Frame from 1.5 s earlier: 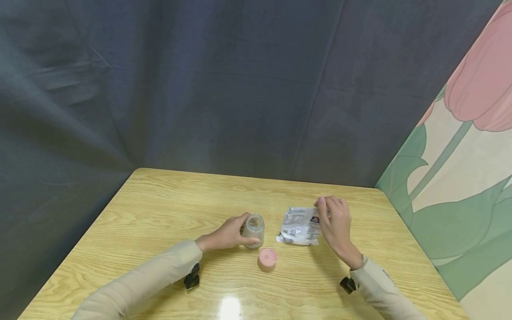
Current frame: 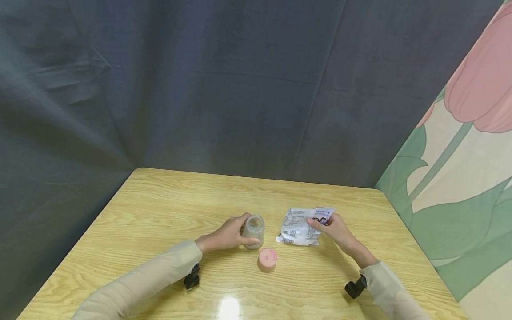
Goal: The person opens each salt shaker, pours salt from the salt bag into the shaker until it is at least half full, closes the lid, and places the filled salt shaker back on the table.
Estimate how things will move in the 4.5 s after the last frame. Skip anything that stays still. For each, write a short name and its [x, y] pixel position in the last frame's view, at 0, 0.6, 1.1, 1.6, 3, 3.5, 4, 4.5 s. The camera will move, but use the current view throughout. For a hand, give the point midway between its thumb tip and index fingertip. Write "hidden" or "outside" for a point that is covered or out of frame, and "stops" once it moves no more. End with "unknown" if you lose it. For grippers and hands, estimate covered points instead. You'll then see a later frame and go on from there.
white printed salt bag: [304, 226] [304, 226] [304, 226] [304, 226] [304, 225] [302, 224] [299, 222] [298, 218]
right hand: [315, 218] [311, 224] [310, 228] [310, 233] [309, 232] [309, 231] [309, 227] [309, 222]

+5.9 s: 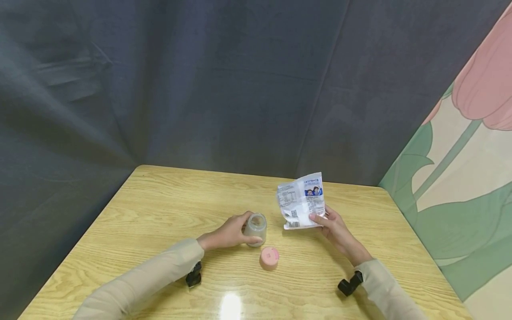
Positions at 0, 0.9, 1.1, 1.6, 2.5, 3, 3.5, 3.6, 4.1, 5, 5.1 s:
white printed salt bag: [302, 202] [309, 190] [311, 189] [309, 190] [308, 189] [305, 191] [301, 194] [303, 194] [303, 193] [295, 199] [295, 199]
right hand: [316, 209] [322, 203] [323, 201] [322, 200] [319, 204] [318, 202] [313, 202] [312, 205] [310, 204] [304, 207] [304, 207]

